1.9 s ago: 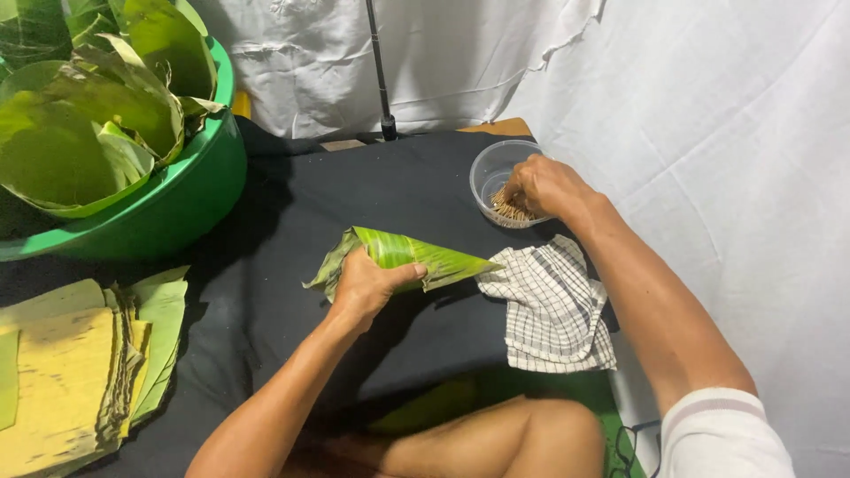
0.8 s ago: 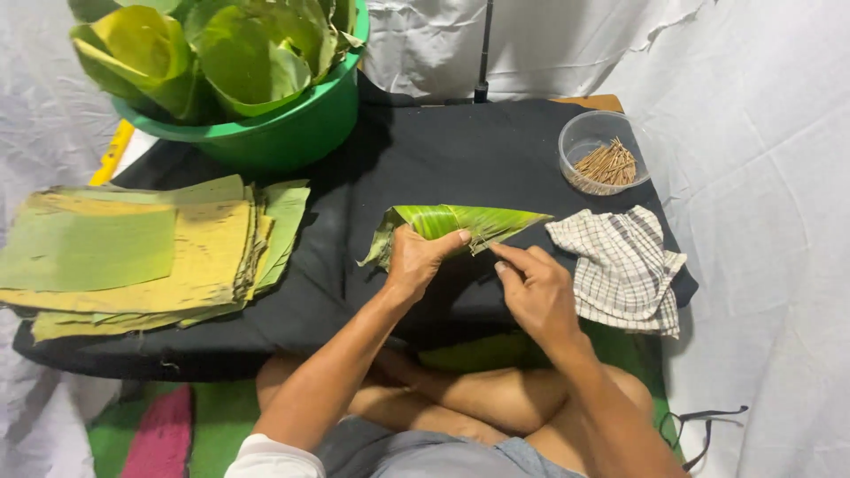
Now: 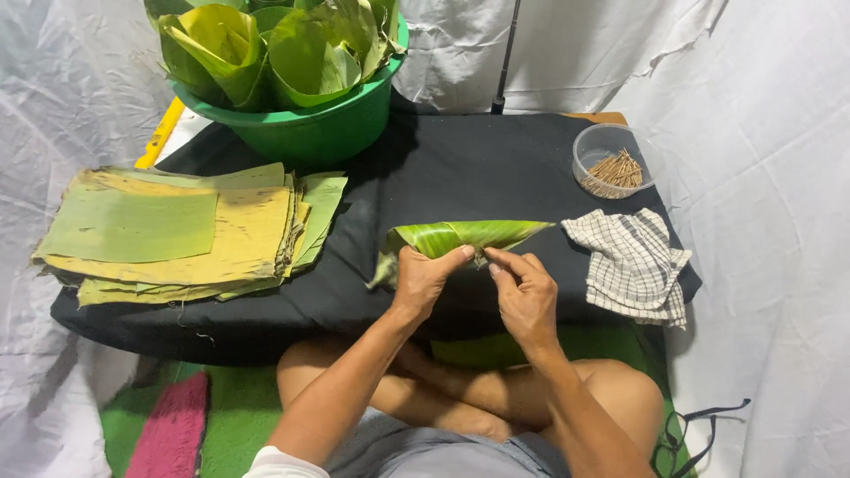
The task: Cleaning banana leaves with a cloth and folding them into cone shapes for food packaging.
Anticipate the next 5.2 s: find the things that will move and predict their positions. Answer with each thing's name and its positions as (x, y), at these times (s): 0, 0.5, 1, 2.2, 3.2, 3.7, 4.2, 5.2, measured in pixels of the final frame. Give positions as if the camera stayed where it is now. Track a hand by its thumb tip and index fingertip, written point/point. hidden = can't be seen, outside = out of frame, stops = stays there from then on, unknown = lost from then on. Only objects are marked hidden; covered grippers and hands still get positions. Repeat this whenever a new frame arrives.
rolled banana leaf cone: (457, 239) (465, 248) (463, 249) (454, 243) (463, 200) (499, 229) (482, 235) (509, 232)
left hand: (479, 249)/(463, 244) (477, 249)/(464, 245) (470, 247)/(459, 248) (458, 250)/(450, 245) (488, 245)/(466, 221) (479, 246)/(465, 210) (455, 240)/(450, 207) (475, 288)/(477, 247)
right hand: (495, 270)/(488, 251) (496, 268)/(497, 254) (488, 268)/(491, 257) (514, 255)/(542, 236) (503, 257)/(514, 242) (494, 256)/(498, 231) (490, 268)/(517, 234) (478, 271)/(502, 232)

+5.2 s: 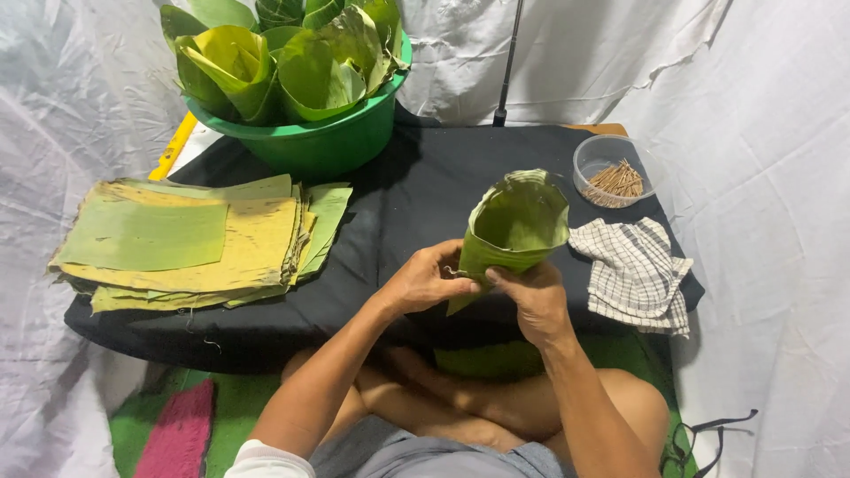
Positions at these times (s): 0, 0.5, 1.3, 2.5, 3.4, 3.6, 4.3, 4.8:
rolled banana leaf cone: (509, 239) (492, 236) (494, 259) (519, 254) (540, 253) (534, 248) (499, 244) (486, 232)
left hand: (475, 293)/(477, 253) (460, 281)/(463, 244) (456, 295)/(466, 257) (476, 293)/(487, 231) (485, 275)/(510, 224) (486, 268)/(508, 219) (455, 271)/(475, 218) (450, 270)/(455, 213)
right hand: (479, 277)/(502, 239) (501, 260)/(517, 225) (540, 234)/(541, 223) (550, 237)/(555, 203) (577, 228)/(567, 217) (568, 223)/(559, 213) (526, 217)/(520, 205) (531, 197)/(529, 175)

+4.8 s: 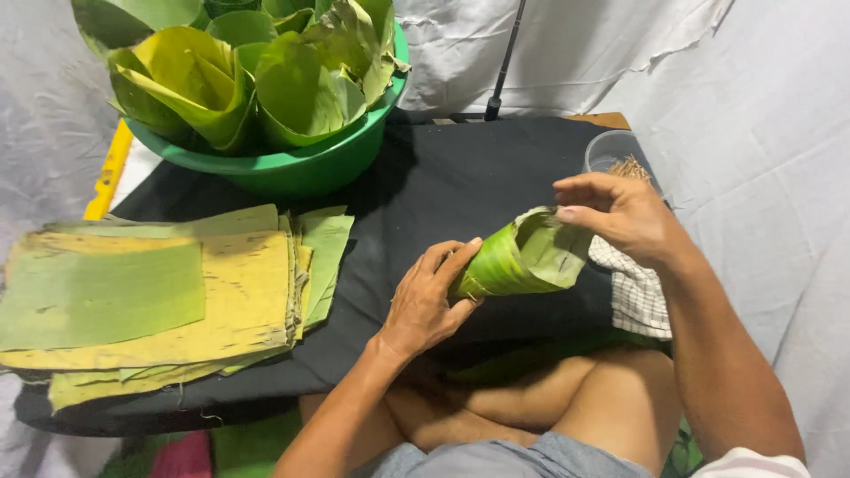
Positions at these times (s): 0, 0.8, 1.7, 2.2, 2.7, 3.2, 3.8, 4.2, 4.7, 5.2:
rolled banana leaf cone: (514, 259) (534, 233) (520, 175) outside outside outside (318, 29) (320, 78) stops
small rectangular green banana leaf: (104, 295) (104, 295) (104, 295) (104, 295) (104, 295) (104, 295) (104, 295) (104, 295) (104, 295) (137, 263)
left hand: (475, 302)/(481, 243) (503, 290)/(482, 227) (522, 237)/(484, 177) (420, 82)/outside (325, 6)/outside (308, 55)/outside (302, 91)/(285, 22) (275, 152)/(260, 125) (96, 263)/(49, 243) (112, 281)/(83, 262)
right hand: (563, 217)/(558, 190) (586, 200)/(591, 163) (511, 230)/(529, 171) (405, 101)/(401, 2) (317, 34)/outside (311, 59)/outside (343, 96)/(329, 55) (364, 136)/(363, 95) (263, 246)/(269, 230) (206, 251)/(239, 234)

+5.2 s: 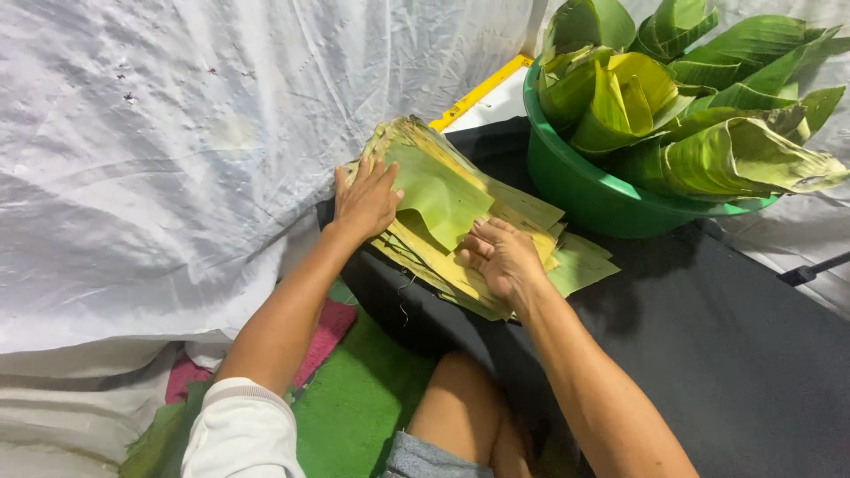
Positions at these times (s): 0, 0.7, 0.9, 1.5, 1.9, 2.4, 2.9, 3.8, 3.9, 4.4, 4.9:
small rectangular green banana leaf: (436, 195) (614, 301) (724, 403) outside (782, 476) (761, 455) (744, 433) (734, 432) (757, 448) (762, 459) (764, 457)
white checkered cloth: outside outside outside outside outside outside (786, 463) (772, 465) outside outside outside
left hand: (399, 190)/(392, 165) (500, 244)/(506, 188) (599, 339)/(636, 286) (623, 383)/(649, 365) (621, 392)/(633, 363) (633, 403)/(639, 367) (633, 400)/(637, 365) (631, 404)/(637, 367) (633, 405)/(640, 367) stops
right hand: (475, 220)/(492, 222) (624, 325)/(631, 312) (711, 399)/(725, 389) outside outside outside/(818, 476) (691, 406)/(709, 388) (682, 403)/(694, 385) (710, 422)/(729, 404) (772, 442)/(769, 416) (710, 434)/(722, 411)

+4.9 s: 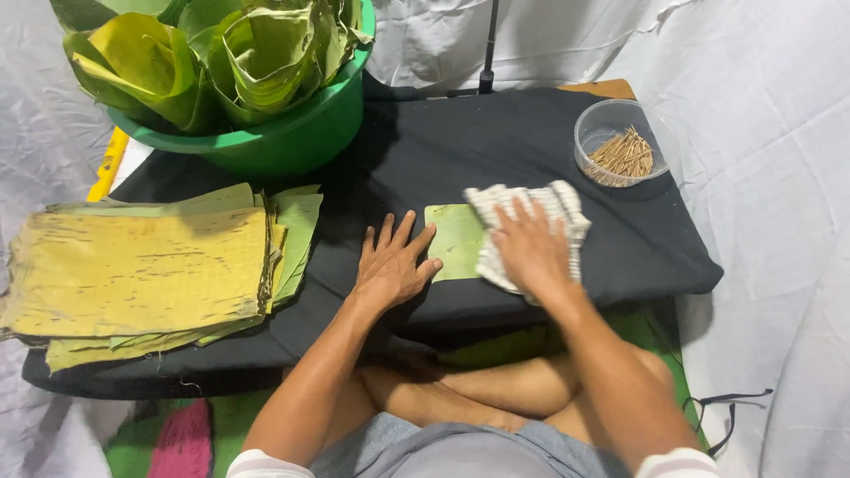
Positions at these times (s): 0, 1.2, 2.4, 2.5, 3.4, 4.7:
small rectangular green banana leaf: (458, 240) (499, 241) (495, 232) (496, 232) (523, 216) (466, 235)
white checkered cloth: (530, 234) (615, 239) (617, 238) (615, 235) (464, 239) (534, 221)
left hand: (437, 261)/(429, 229) (455, 237)/(443, 207) (426, 259)/(428, 259) (422, 262)/(428, 264) (420, 267)/(428, 261) (421, 271)/(427, 266)
right hand: (498, 235)/(498, 211) (589, 240)/(583, 216) (593, 235)/(584, 213) (596, 233)/(587, 211) (432, 235)/(428, 214) (509, 217)/(506, 196)

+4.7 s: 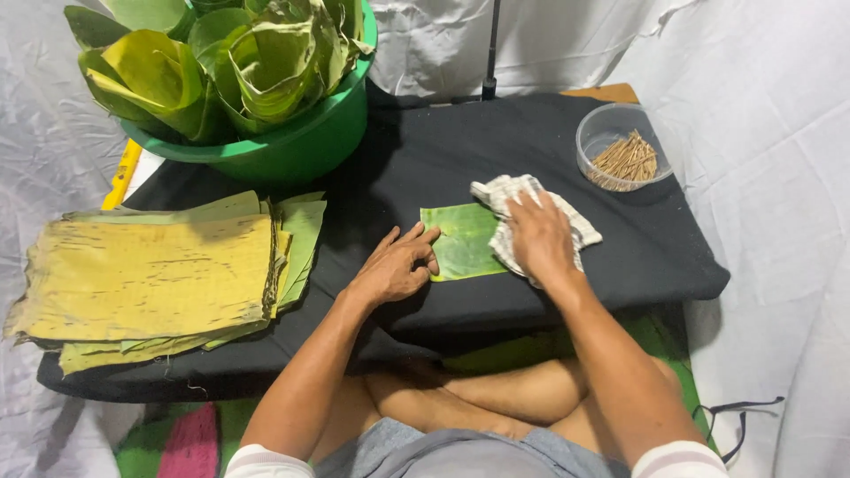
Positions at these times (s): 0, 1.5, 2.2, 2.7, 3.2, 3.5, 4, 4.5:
small rectangular green banana leaf: (467, 240) (503, 239) (521, 203) (474, 232) (456, 233) (424, 253) (435, 247) (466, 227)
white checkered cloth: (535, 226) (602, 243) (622, 254) (593, 241) (516, 217) (473, 237) (486, 231) (605, 241)
left hand: (423, 276)/(429, 271) (444, 240)/(449, 242) (434, 219)/(422, 212) (434, 240)/(421, 215) (421, 236)/(408, 210) (422, 237)/(411, 216) (425, 240)/(420, 226) (417, 229)/(412, 214)
right hand: (511, 222)/(508, 202) (568, 234)/(577, 209) (553, 205)/(550, 193) (568, 235)/(600, 195) (531, 216)/(525, 191) (457, 241)/(448, 219) (483, 224)/(467, 205) (594, 232)/(598, 211)

